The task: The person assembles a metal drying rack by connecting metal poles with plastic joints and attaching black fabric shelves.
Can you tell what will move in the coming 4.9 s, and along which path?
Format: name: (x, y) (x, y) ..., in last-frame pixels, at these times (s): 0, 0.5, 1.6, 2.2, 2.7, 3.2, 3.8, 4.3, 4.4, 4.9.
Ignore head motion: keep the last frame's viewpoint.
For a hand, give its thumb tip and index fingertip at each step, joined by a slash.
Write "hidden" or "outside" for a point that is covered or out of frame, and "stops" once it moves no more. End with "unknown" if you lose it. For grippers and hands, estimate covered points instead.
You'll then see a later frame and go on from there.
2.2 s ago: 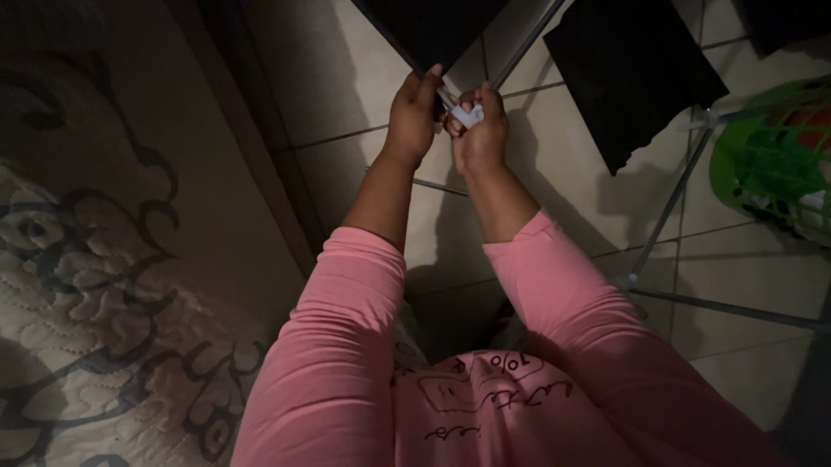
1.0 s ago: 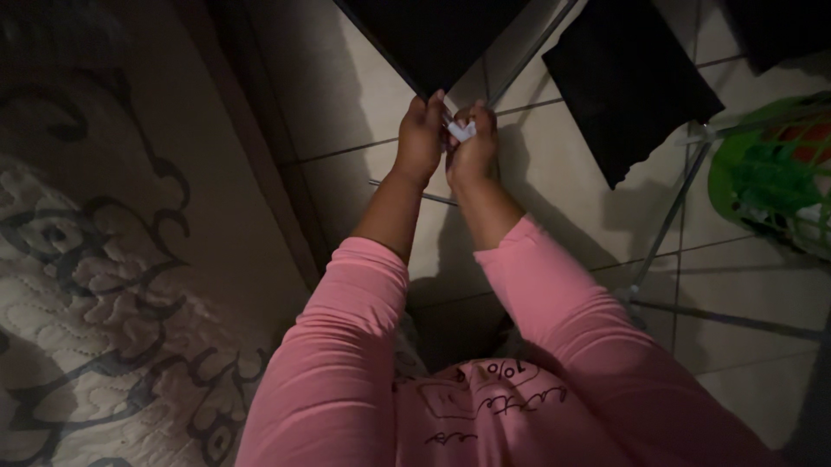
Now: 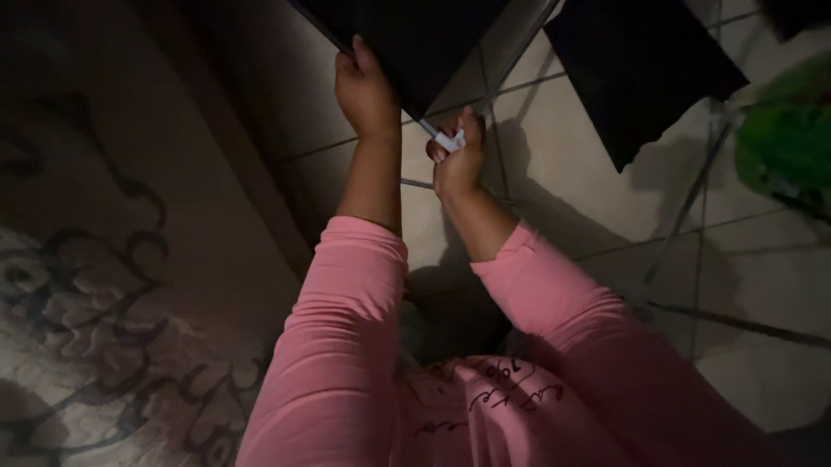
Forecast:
white plastic corner joint: (449, 141) (440, 144) (435, 139) (416, 132) stops
black fabric shelf on metal poles: (409, 36) (401, 43) (390, 51) (372, 47) (372, 45) (368, 47) (374, 52) (373, 50) (372, 49) (365, 50)
left hand: (358, 38)/(369, 58) (356, 47)/(368, 56) (428, 129)/(423, 142) (413, 130)/(406, 143) (426, 149)/(414, 125) (420, 145)/(421, 131) (424, 149)/(425, 135) (422, 146)/(423, 131) stops
right hand: (470, 114)/(461, 127) (463, 117)/(449, 133) (444, 129)/(443, 138) (465, 154)/(467, 155) (551, 165)/(554, 156) (610, 208)/(609, 213) (614, 238)/(608, 231) (656, 233)/(653, 232) (657, 247)/(653, 250) (645, 276)/(651, 271)

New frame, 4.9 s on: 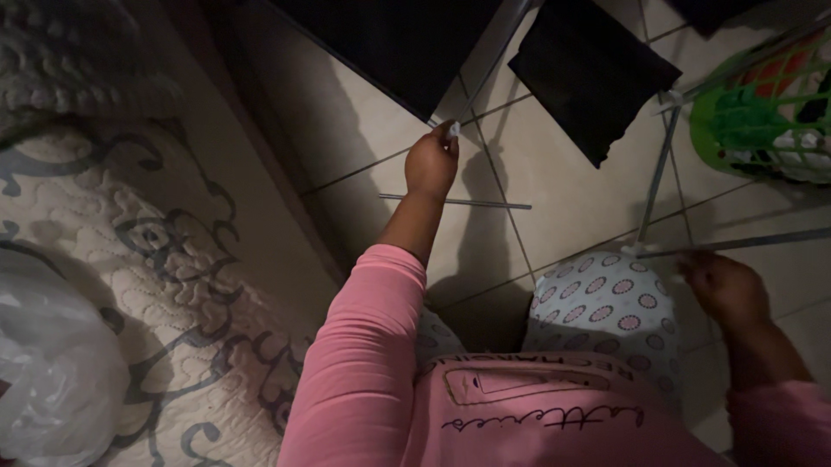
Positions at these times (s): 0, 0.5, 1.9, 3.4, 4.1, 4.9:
white plastic corner joint: (452, 130) (447, 129) (427, 115) (435, 64) stops
black fabric shelf on metal poles: (400, 39) (388, 38) (371, 42) outside stops
left hand: (454, 138)/(452, 119) (449, 139)/(449, 119) (446, 143)/(431, 111) (454, 128)/(438, 90) outside outside
right hand: (684, 264)/(688, 258) (683, 245)/(679, 240) (681, 223)/(671, 223) (714, 243)/(714, 238) (142, 232)/(130, 213) outside

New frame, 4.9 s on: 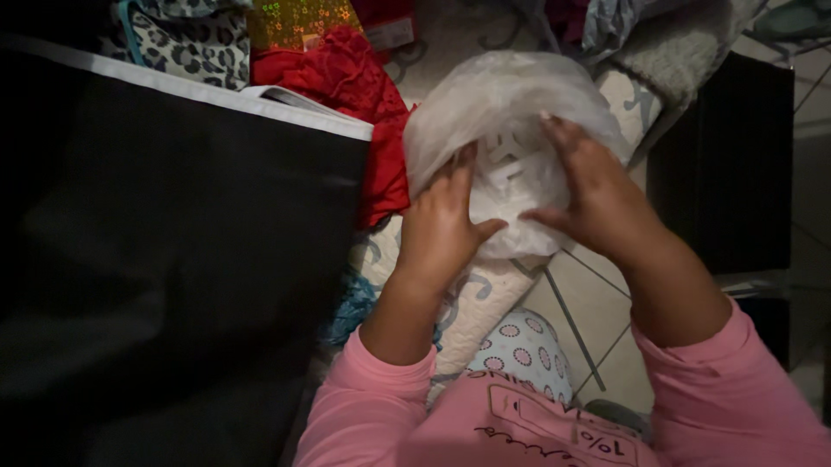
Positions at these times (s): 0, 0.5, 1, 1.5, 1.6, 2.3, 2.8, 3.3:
white plastic corner joint: (692, 305) (692, 305) (692, 305) (692, 305) (692, 305) (692, 305) (692, 305) (661, 322)
white plastic connector: (504, 171) (506, 182) (544, 194) (555, 198) (556, 200) (688, 313) (665, 304) (682, 304)
left hand: (503, 228)/(471, 141) (512, 203)/(497, 158) (530, 208)/(544, 176) (549, 213)/(558, 176) (543, 212)/(553, 179) (702, 326)/(702, 312) (670, 310)/(677, 302) (701, 306)/(681, 311)
right hand: (529, 212)/(545, 121) (526, 188)/(530, 166) (550, 183)/(561, 168) (581, 204)/(587, 197) (606, 205)/(626, 197) (717, 308)/(730, 299) (699, 340)/(684, 340) (685, 322)/(669, 314)

